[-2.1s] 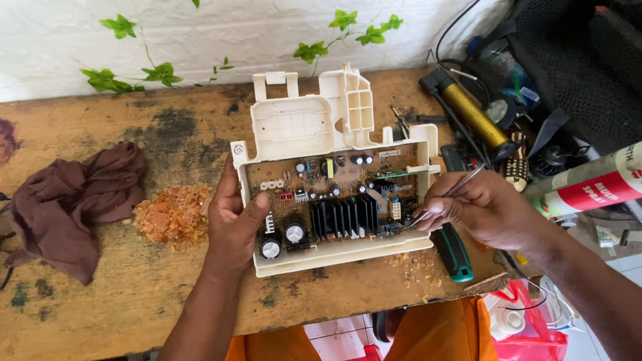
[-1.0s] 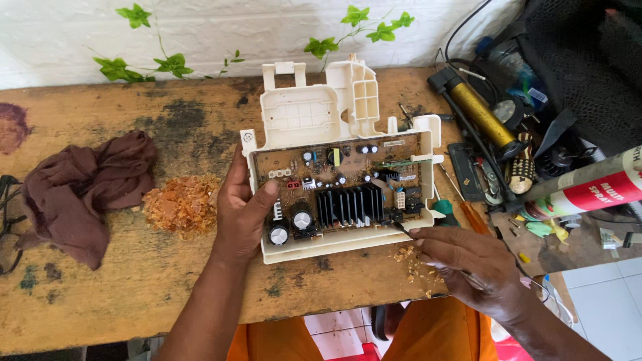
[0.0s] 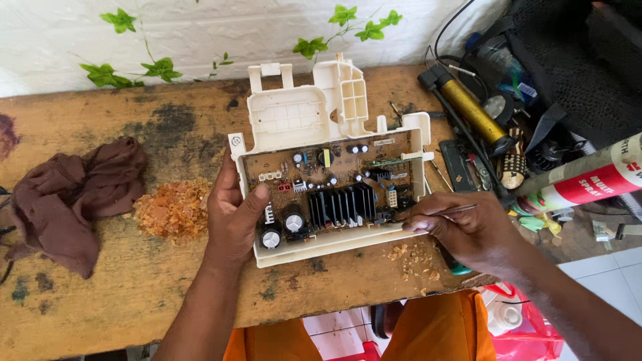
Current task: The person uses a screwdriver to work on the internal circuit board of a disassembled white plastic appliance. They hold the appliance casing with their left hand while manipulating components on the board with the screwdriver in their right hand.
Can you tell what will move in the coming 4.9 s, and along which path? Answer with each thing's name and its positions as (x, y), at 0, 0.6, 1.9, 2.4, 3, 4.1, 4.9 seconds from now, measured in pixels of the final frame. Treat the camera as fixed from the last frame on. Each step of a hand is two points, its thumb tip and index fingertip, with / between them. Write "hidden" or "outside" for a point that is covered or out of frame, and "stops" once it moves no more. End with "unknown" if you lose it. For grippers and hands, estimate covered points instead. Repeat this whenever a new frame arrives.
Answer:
thin metal screwdriver: (433, 215) (444, 202) (449, 211) (460, 248) (437, 237) (400, 239) (398, 217)
right hand: (414, 217)/(408, 225) (429, 210)/(416, 221) (434, 220)/(424, 225) (442, 253)/(437, 248) (425, 244)/(414, 235) (380, 235)/(373, 236) (376, 216)/(375, 232)

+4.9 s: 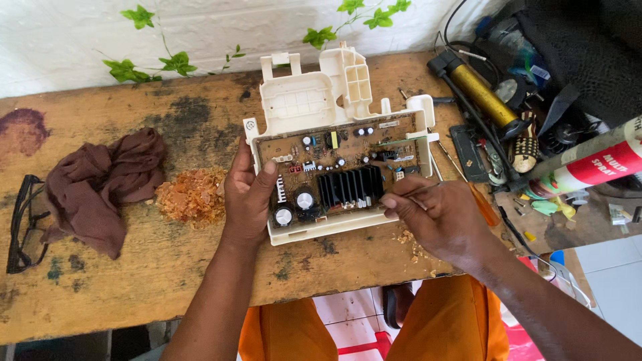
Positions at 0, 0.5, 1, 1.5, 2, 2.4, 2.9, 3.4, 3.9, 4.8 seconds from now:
thin metal screwdriver: (408, 197) (434, 186) (418, 144) (391, 145) (397, 159) (384, 159) (423, 145) (423, 213) (414, 201) (396, 236)
right hand: (387, 196)/(386, 212) (420, 188)/(408, 197) (402, 145)/(398, 142) (373, 142)/(369, 150) (383, 154)/(381, 165) (368, 156)/(367, 167) (404, 145)/(392, 153) (403, 210)/(404, 212) (396, 198)/(399, 203) (380, 236)/(374, 230)

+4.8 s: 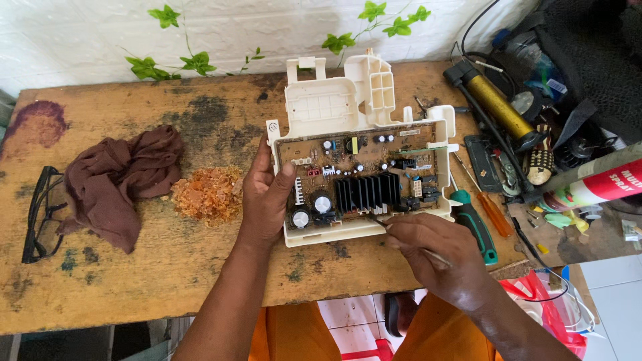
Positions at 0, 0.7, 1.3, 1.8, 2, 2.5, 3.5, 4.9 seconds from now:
thin metal screwdriver: (411, 243) (404, 243) (496, 238) (485, 218) (492, 209) (498, 205) (477, 204) (513, 191)
right hand: (395, 242)/(389, 236) (390, 248)/(384, 236) (477, 235)/(470, 223) (469, 212)/(463, 215) (476, 203)/(464, 212) (479, 199)/(469, 208) (468, 192)/(462, 189) (494, 195)/(477, 207)

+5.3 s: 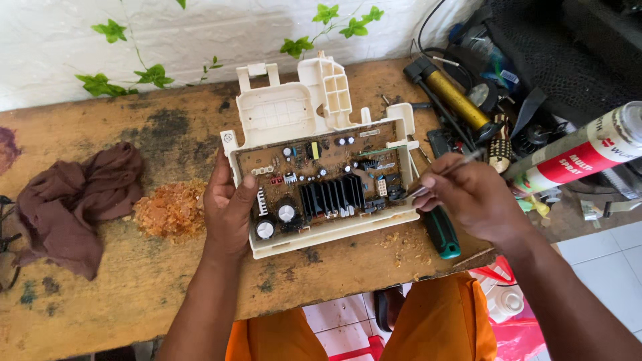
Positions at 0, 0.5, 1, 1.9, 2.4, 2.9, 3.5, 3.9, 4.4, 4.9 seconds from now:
thin metal screwdriver: (440, 176) (446, 177) (461, 194) (447, 202) (449, 202) (449, 209) (452, 218) (439, 211) (425, 240) (443, 205)
right hand: (424, 181)/(414, 198) (424, 185)/(416, 196) (440, 196)/(444, 200) (428, 192)/(428, 202) (432, 197)/(428, 206) (430, 200)/(425, 208) (431, 221)/(430, 212) (421, 210)/(421, 214) (407, 241)/(407, 235) (423, 200)/(422, 191)

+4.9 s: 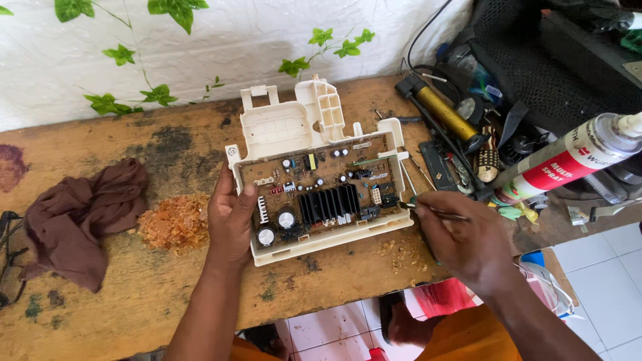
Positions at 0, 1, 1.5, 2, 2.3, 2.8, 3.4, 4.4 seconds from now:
thin metal screwdriver: (435, 213) (423, 183) (421, 159) (425, 173) (438, 192) (429, 182) (440, 179) (440, 171)
right hand: (417, 208)/(415, 199) (411, 170)/(403, 168) (410, 155)/(407, 155) (418, 167)/(413, 168) (424, 180)/(422, 177) (414, 176)/(416, 173) (423, 172)/(425, 171) (432, 165)/(427, 168)

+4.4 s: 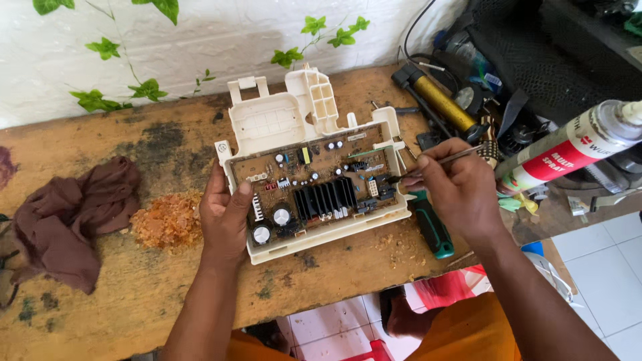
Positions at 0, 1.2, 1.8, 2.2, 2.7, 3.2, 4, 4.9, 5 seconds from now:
thin metal screwdriver: (436, 163) (437, 176) (445, 198) (434, 193) (434, 196) (444, 199) (426, 235) (433, 206) (425, 209)
right hand: (428, 158)/(423, 161) (428, 168)/(423, 170) (429, 191)/(427, 197) (419, 185)/(413, 181) (422, 192)/(418, 185) (425, 205)/(425, 202) (410, 242)/(410, 226) (419, 202)/(418, 190) (416, 204)/(403, 196)

